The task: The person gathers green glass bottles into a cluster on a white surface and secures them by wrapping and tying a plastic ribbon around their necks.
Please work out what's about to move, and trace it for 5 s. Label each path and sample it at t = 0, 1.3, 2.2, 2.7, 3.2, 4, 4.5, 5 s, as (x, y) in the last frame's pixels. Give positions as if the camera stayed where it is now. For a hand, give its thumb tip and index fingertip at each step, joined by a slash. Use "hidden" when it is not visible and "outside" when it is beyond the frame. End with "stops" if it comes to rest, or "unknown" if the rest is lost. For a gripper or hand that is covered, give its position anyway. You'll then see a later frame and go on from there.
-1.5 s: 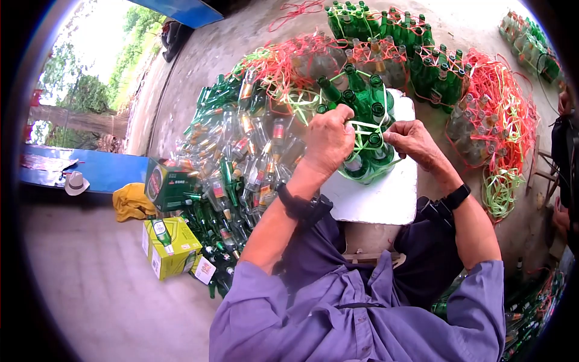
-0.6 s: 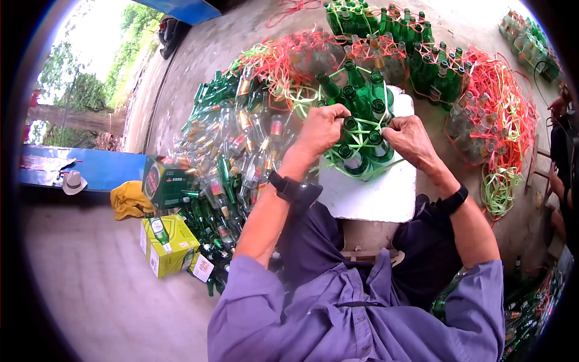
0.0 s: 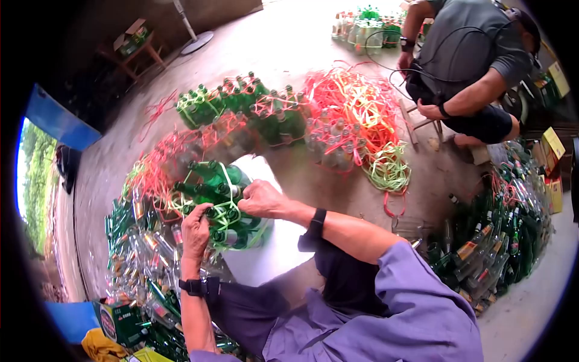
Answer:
left hand: (204, 213)/(210, 203) (237, 211)/(224, 202) stops

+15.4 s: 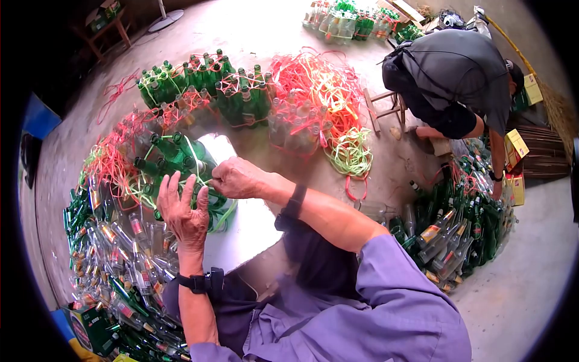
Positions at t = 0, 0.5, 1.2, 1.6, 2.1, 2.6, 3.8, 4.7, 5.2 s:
light green plastic ribbon: (198, 177) (203, 180) (201, 178) (203, 179) (203, 178) (204, 177) (214, 183) (246, 175) (240, 184)
left hand: (204, 186)/(190, 174) (204, 185)/(198, 170) (210, 189)/(205, 178) (207, 189)/(202, 176) (208, 186)/(204, 177) (208, 185)/(205, 175) (212, 185)/(209, 181) stops
right hand: (213, 180)/(229, 181) (214, 180)/(227, 182) (216, 181)/(227, 182) (216, 182)/(227, 184) (217, 182)/(229, 184) (216, 184)/(229, 185) (227, 188)/(237, 187) (291, 168)/(289, 167) (291, 196)/(291, 192)

